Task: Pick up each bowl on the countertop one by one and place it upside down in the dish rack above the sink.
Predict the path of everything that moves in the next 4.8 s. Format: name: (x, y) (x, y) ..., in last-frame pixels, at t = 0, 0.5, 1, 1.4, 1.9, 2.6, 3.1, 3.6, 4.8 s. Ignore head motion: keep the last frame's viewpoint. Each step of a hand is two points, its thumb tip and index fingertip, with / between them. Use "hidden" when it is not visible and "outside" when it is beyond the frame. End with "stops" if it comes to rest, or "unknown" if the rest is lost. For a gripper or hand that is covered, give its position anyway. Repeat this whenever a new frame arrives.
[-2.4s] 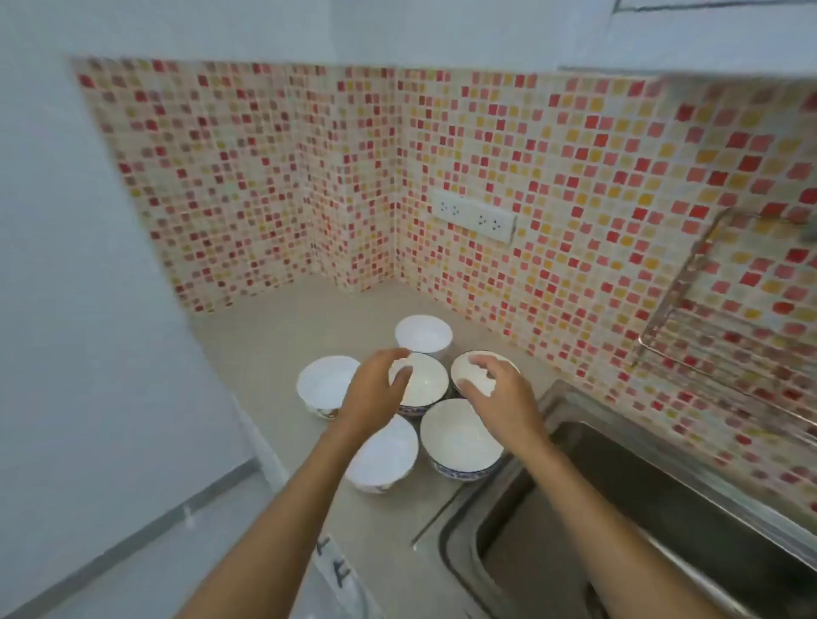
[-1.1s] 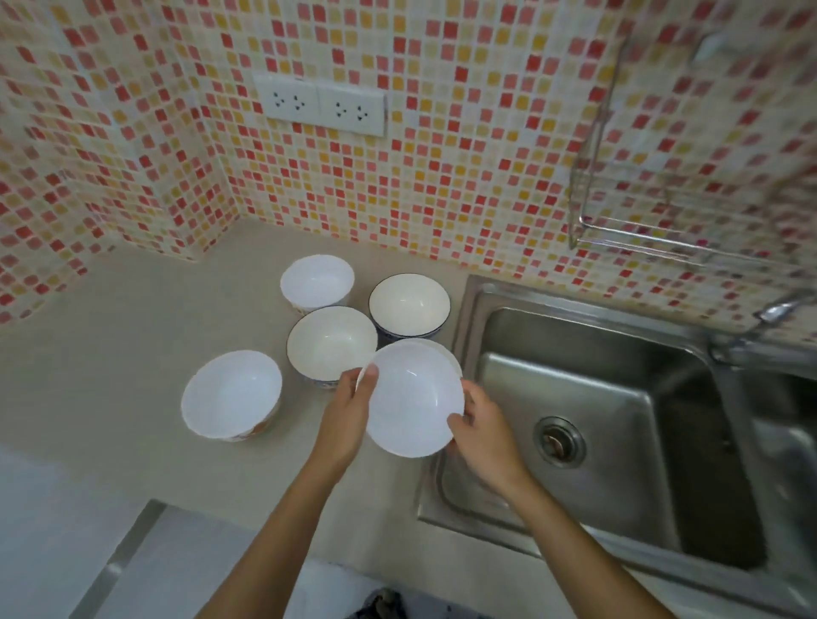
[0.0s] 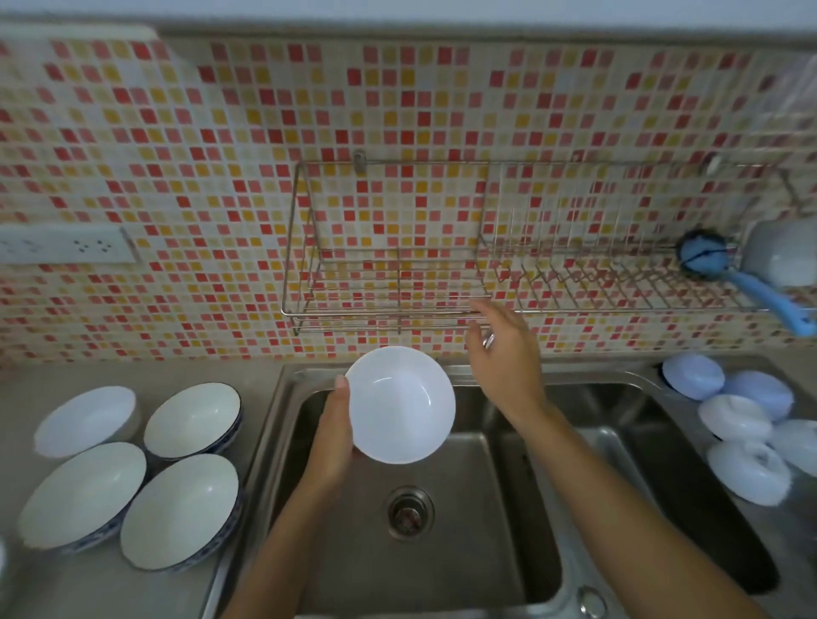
white bowl with cartoon print: (400, 405) (385, 307) (446, 240) (443, 268) stops
left hand: (356, 377)/(376, 371) (318, 284)/(344, 277) (451, 257)/(435, 208) (439, 303)/(445, 241) (440, 306)/(444, 252) (435, 288)/(434, 257) (437, 287)/(438, 258) (337, 362)/(325, 320) outside
right hand: (470, 324)/(472, 298) (467, 308)/(471, 291) (470, 308)/(472, 292) (470, 309)/(473, 291) (471, 311)/(473, 291) (466, 313)/(475, 289) (465, 315)/(475, 291) (353, 389)/(369, 351) outside

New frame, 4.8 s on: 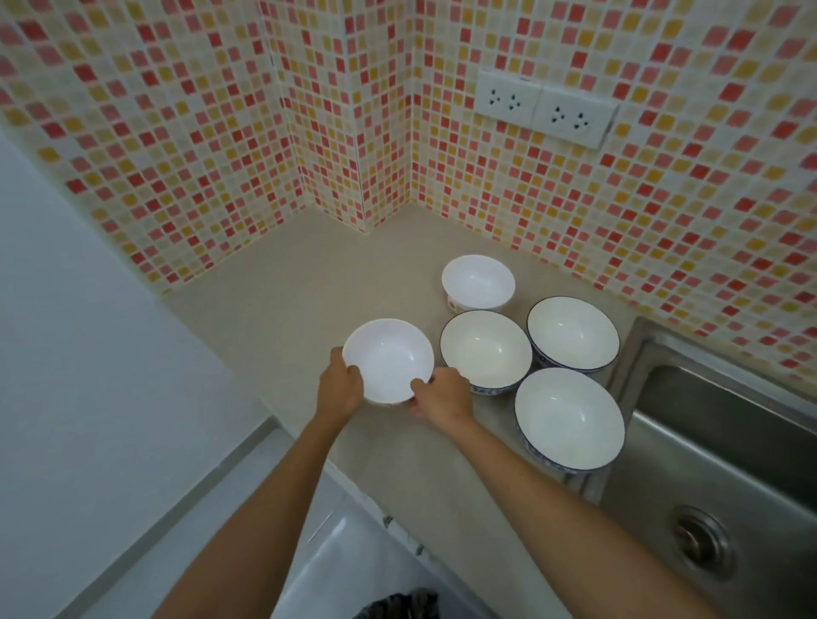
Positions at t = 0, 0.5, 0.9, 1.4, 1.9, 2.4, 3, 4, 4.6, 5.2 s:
white bowl with cartoon print: (388, 361) (576, 348) (799, 429) outside outside outside outside outside stops
left hand: (350, 370)/(344, 355) (542, 297)/(542, 308) (774, 366)/(770, 380) outside outside outside outside outside outside (500, 297)/(474, 264)
right hand: (415, 386)/(414, 395) (605, 385)/(605, 367) outside outside outside outside outside outside outside (540, 325)/(571, 296)

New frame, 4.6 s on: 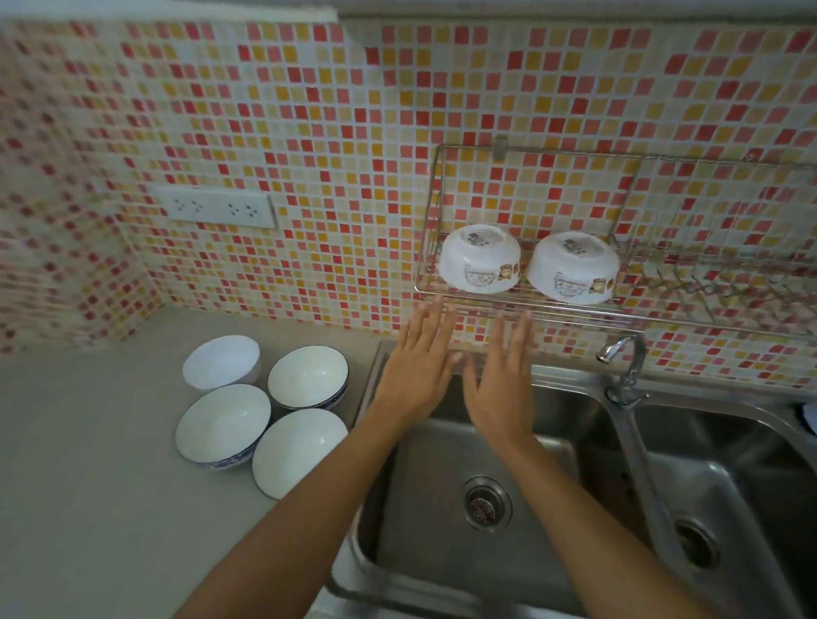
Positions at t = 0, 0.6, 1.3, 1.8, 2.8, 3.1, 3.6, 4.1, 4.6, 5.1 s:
white bowl with bear print: (222, 362) (222, 362) (218, 359) (222, 329) (387, 352) (435, 322) (560, 226) (585, 236) (582, 256) (587, 264)
left hand: (458, 351)/(447, 305) (208, 372)/(182, 350) (200, 361)/(183, 363) (198, 341)/(184, 322) (342, 331)/(345, 328) (379, 302)/(383, 297) (568, 205)/(538, 164) (597, 272)/(604, 210) (576, 294)/(600, 231) (591, 271)/(596, 230)
right hand: (464, 355)/(503, 313) (245, 384)/(272, 349) (223, 364)/(252, 349) (227, 339)/(259, 323) (493, 352)/(516, 324) (585, 306)/(614, 276) (597, 309)/(614, 292) (605, 299)/(614, 306) (600, 303)/(617, 301) (603, 302)/(619, 293)

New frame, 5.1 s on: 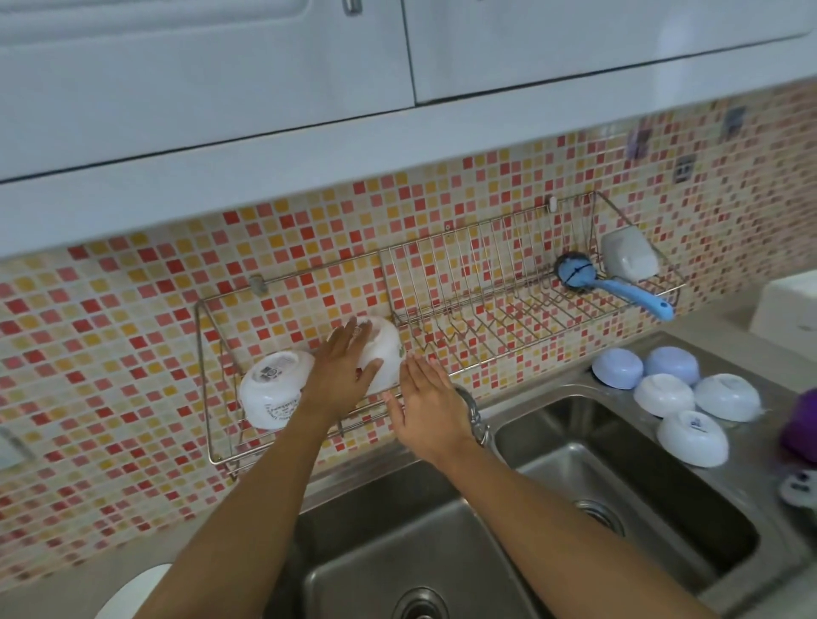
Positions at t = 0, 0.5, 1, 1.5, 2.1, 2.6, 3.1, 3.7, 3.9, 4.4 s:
blue floral patterned bowl: outside outside outside outside outside outside (203, 607) (267, 447) (270, 406) (252, 316)
left hand: (377, 359)/(367, 322) (365, 356)/(350, 329) (313, 371)/(274, 352) (305, 414)/(289, 397) outside outside (111, 618)/(142, 598) (175, 444)/(207, 429) (181, 393)/(201, 383) (264, 317)/(232, 293)
right hand: (388, 388)/(407, 366) (387, 393)/(406, 368) (369, 375)/(377, 327) (348, 426)/(358, 385) outside outside (245, 524)/(248, 528) (358, 389)/(373, 359) stops

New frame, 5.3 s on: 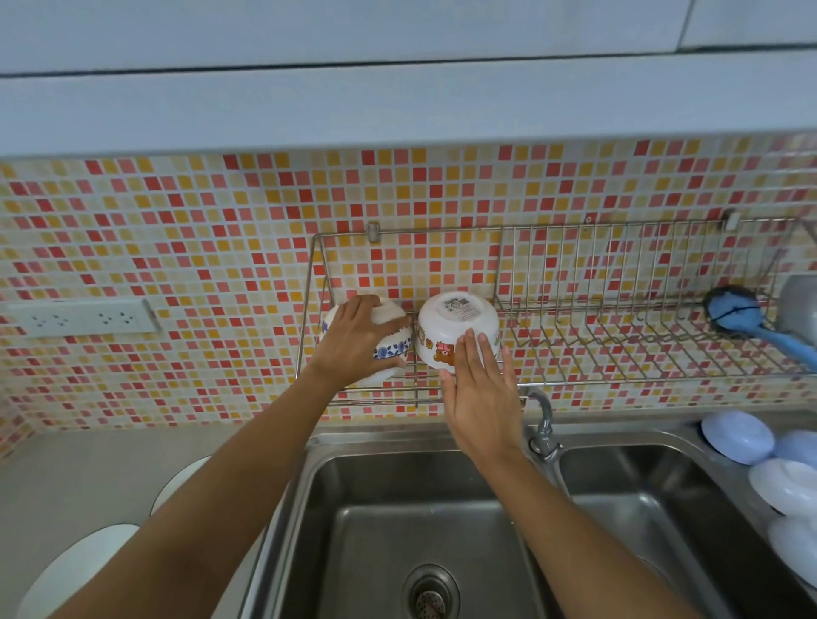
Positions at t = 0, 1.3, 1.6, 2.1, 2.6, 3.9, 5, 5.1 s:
blue floral patterned bowl: (70, 569) (70, 569) (70, 569) (92, 588) (139, 532) (405, 335) (465, 310) (467, 311)
left hand: (403, 363)/(400, 322) (320, 440)/(328, 387) (133, 529)/(113, 491) (37, 617)/(43, 607) (79, 510)/(117, 512) (339, 302)/(351, 299) (476, 338)/(487, 306) (477, 342)/(487, 307)
right hand: (446, 367)/(465, 344) (346, 426)/(378, 379) (185, 540)/(205, 529) (116, 606)/(128, 606) (179, 558)/(176, 550) (482, 378)/(505, 347) (473, 385)/(507, 354) (473, 385)/(508, 353)

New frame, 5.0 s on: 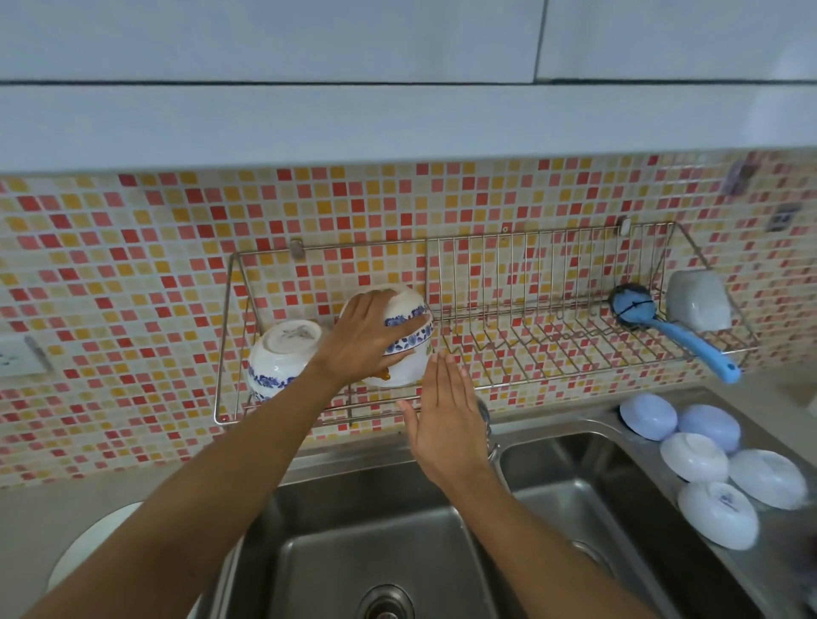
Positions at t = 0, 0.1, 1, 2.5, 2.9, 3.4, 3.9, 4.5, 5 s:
blue floral patterned bowl: (394, 323) (396, 324) (392, 349) stops
dark-rimmed blue and white bowl: (89, 542) (89, 542) (89, 542) (89, 542) (89, 542) (95, 589) (165, 593) (258, 493) (260, 343)
left hand: (406, 350)/(415, 317) (408, 354)/(415, 318) (313, 342)/(302, 319) (194, 512)/(195, 464) (50, 585)/(27, 576) (61, 615)/(62, 598) (131, 566)/(161, 561) (185, 461)/(205, 442) (178, 310)/(189, 308)
right hand: (404, 398)/(437, 363) (405, 398)/(438, 362) (372, 369)/(416, 317) (270, 542)/(303, 492) (122, 577)/(186, 536) (146, 618)/(149, 609) (211, 617)/(233, 605) (364, 426)/(386, 382) (385, 423)/(396, 398)

